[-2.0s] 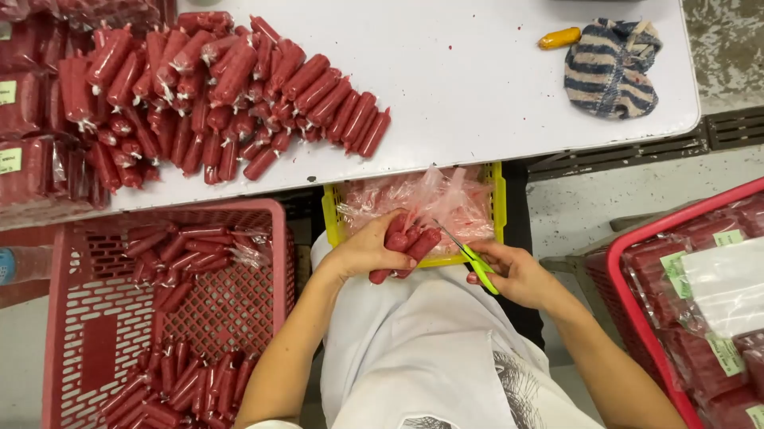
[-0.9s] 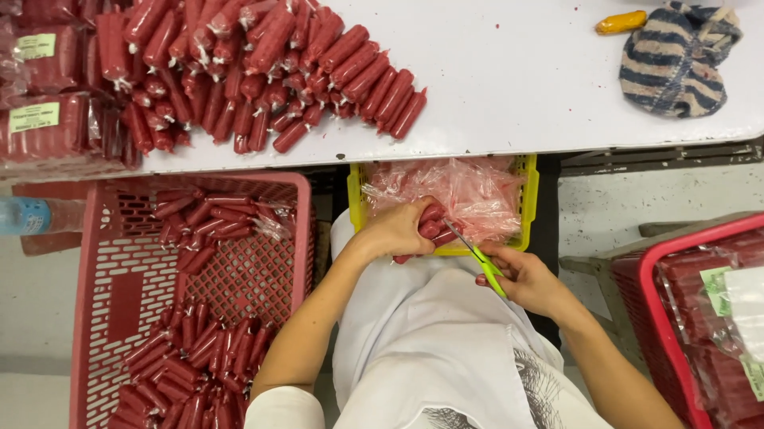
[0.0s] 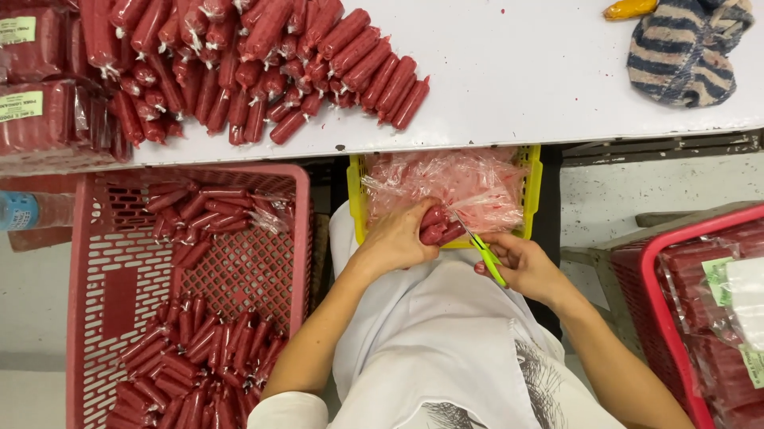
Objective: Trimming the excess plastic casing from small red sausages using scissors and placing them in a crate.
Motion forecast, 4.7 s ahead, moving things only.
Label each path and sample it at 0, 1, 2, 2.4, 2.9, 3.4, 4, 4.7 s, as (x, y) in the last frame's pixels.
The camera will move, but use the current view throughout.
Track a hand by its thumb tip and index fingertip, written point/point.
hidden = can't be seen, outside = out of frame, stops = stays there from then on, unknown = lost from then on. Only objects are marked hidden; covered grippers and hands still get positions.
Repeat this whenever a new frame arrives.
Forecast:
green-handled scissors: (481, 248) (480, 257) (447, 229) (448, 238) (455, 235) (442, 229) (451, 237) (452, 236)
bunch of red sausages: (437, 226) (423, 249) (193, 285) (212, 305) hidden hidden hidden hidden
bunch of red sausages: hidden hidden hidden hidden hidden (228, 277) (240, 230) (246, 236)
left hand: (435, 252)/(438, 206) (417, 277)/(453, 221) (208, 296)/(189, 285) (247, 306)/(214, 283) (218, 250)/(190, 247) (242, 282)/(238, 284) (256, 228)/(228, 212) (257, 232)/(261, 233)
right hand: (482, 270)/(473, 237) (491, 275)/(473, 250) (455, 250)/(444, 231) (454, 259)/(446, 243) (458, 258)/(451, 238) (447, 252)/(440, 233) (453, 258)/(451, 238) (456, 255)/(448, 236)

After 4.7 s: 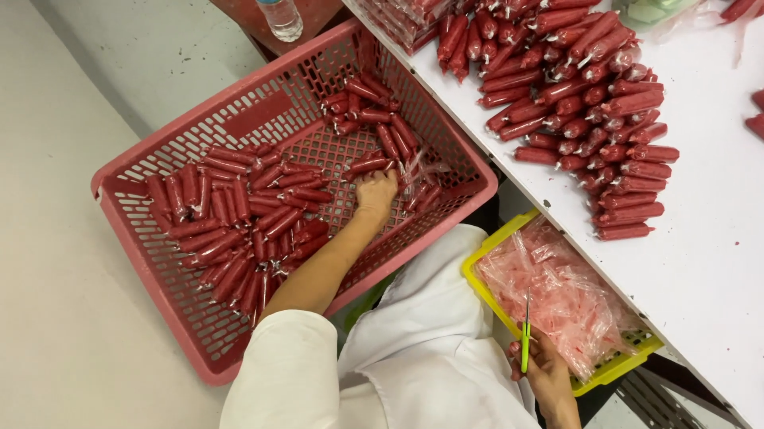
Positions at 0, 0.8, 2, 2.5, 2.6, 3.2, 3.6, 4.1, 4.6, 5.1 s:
green-handled scissors: (526, 331) (523, 334) (608, 342) (540, 344) (548, 358) (547, 368) (543, 367) (552, 365) (544, 366) (553, 368)
bunch of red sausages: (374, 170) (368, 161) (376, 186) (516, 265) (534, 288) (554, 308) (560, 313) (571, 322) (526, 306) (538, 318)
left hand: (383, 177)/(385, 180) (373, 179)/(362, 148) (387, 180)/(380, 170) (516, 275)/(537, 251) (539, 296)/(556, 278) (556, 310)/(573, 301) (565, 318)/(580, 311) (579, 336)/(589, 326) (531, 318)/(543, 301) (536, 332)/(549, 311)
right hand: (518, 347)/(521, 327) (516, 349)/(522, 325) (584, 350)/(602, 338) (522, 361)/(550, 336) (526, 376)/(553, 350) (535, 388)/(549, 361) (531, 386)/(548, 357) (539, 380)/(557, 355) (535, 381)/(550, 354) (540, 381)/(556, 351)

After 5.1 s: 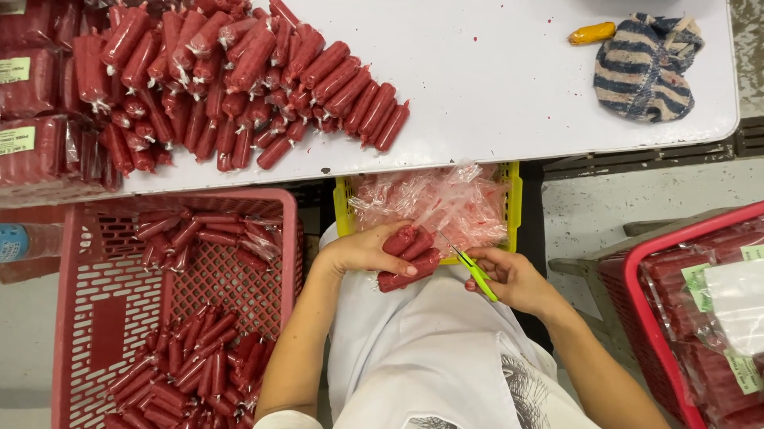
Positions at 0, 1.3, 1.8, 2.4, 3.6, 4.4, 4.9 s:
green-handled scissors: (472, 267) (486, 262) (480, 265) (465, 250) (435, 243) (421, 245) (416, 247)
bunch of red sausages: (408, 256) (415, 261) (420, 261) (332, 289) hidden hidden hidden
bunch of red sausages: hidden hidden hidden hidden hidden (233, 275) (224, 251)
left hand: (407, 274)/(418, 236) (421, 276)/(437, 249) (429, 277)/(439, 251) (339, 312)/(342, 261) (226, 266)/(229, 267) (251, 278)/(243, 277) (225, 256)/(223, 237)
right hand: (473, 286)/(461, 252) (496, 286)/(485, 253) (484, 285)/(472, 254) (470, 275)/(467, 251) (441, 265)/(437, 243) (425, 265)/(423, 244) (419, 267)/(417, 243)

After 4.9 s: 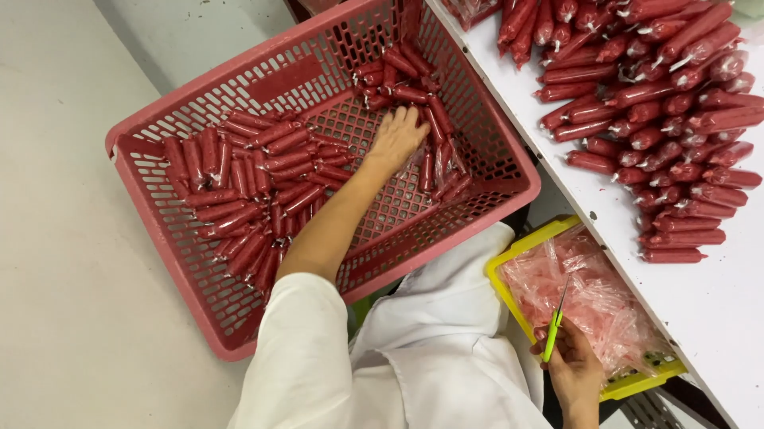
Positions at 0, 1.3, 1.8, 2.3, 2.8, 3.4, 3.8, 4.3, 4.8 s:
green-handled scissors: (555, 321) (498, 288) (455, 207) (453, 207) (449, 211) (449, 212) (481, 228) (569, 317) (537, 340)
bunch of red sausages: (408, 133) (424, 180) (388, 80) (410, 132) (409, 78) (402, 76) (406, 103) (385, 96) (544, 267)
left hand: (404, 137)/(421, 125) (434, 196)/(433, 187) (393, 98)/(388, 80) (408, 152)/(407, 126) (410, 97)/(398, 62) (403, 99)/(397, 63) (412, 126)/(388, 97) (403, 113)/(382, 91) (548, 281)/(558, 256)
right hand: (542, 335)/(555, 318) (492, 296)/(500, 265) (455, 226)/(463, 194) (453, 228)/(456, 195) (450, 228)/(454, 194) (449, 230)/(453, 194) (464, 247)/(483, 212) (553, 330)/(579, 307) (518, 359)/(543, 327)

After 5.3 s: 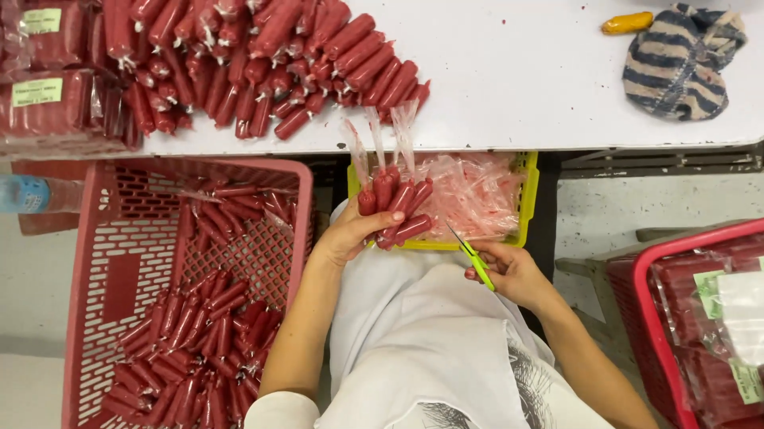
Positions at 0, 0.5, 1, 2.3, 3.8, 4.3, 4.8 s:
green-handled scissors: (473, 257) (473, 238) (472, 252) (478, 246) (503, 228) (477, 226) (450, 95)
bunch of red sausages: (395, 210) (419, 226) (417, 234) (422, 235) (431, 220) (323, 188) (129, 317)
left hand: (407, 220)/(399, 202) (431, 244)/(433, 199) (427, 256)/(428, 216) (429, 252)/(427, 213) (440, 238)/(446, 216) (317, 194)/(337, 167) (160, 314)/(129, 313)
right hand: (473, 275)/(466, 244) (480, 260)/(476, 229) (477, 272)/(472, 240) (483, 269)/(477, 234) (502, 250)/(497, 228) (476, 236)/(471, 209) (443, 117)/(446, 95)

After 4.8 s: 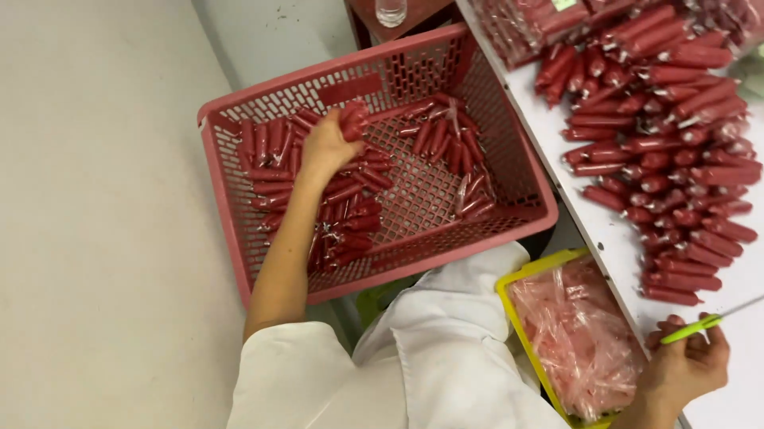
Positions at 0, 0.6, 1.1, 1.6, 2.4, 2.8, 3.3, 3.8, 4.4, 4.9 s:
green-handled scissors: (707, 323) (710, 308) (715, 312) (708, 313) (663, 340) (598, 386) (582, 400) (573, 393) (583, 393) (570, 394)
bunch of red sausages: hidden hidden hidden (436, 133) (498, 208) (620, 333) (634, 358) (624, 348) (617, 353) (616, 348)
left hand: (366, 147)/(349, 117) (363, 136)/(367, 110) (454, 148)/(422, 121) (434, 153)/(433, 120) (499, 243)/(510, 184) (595, 355)/(654, 314) (604, 374)/(671, 339) (597, 360)/(666, 325) (587, 363)/(657, 332) (586, 363)/(658, 330)
right hand: (677, 321)/(702, 318) (684, 302)/(702, 303) (683, 306)/(708, 305) (679, 306)/(705, 311) (640, 343)/(656, 326) (578, 399)/(605, 375) (564, 412)/(590, 391) (554, 406)/(576, 386) (562, 401)/(587, 383) (551, 405)/(576, 386)

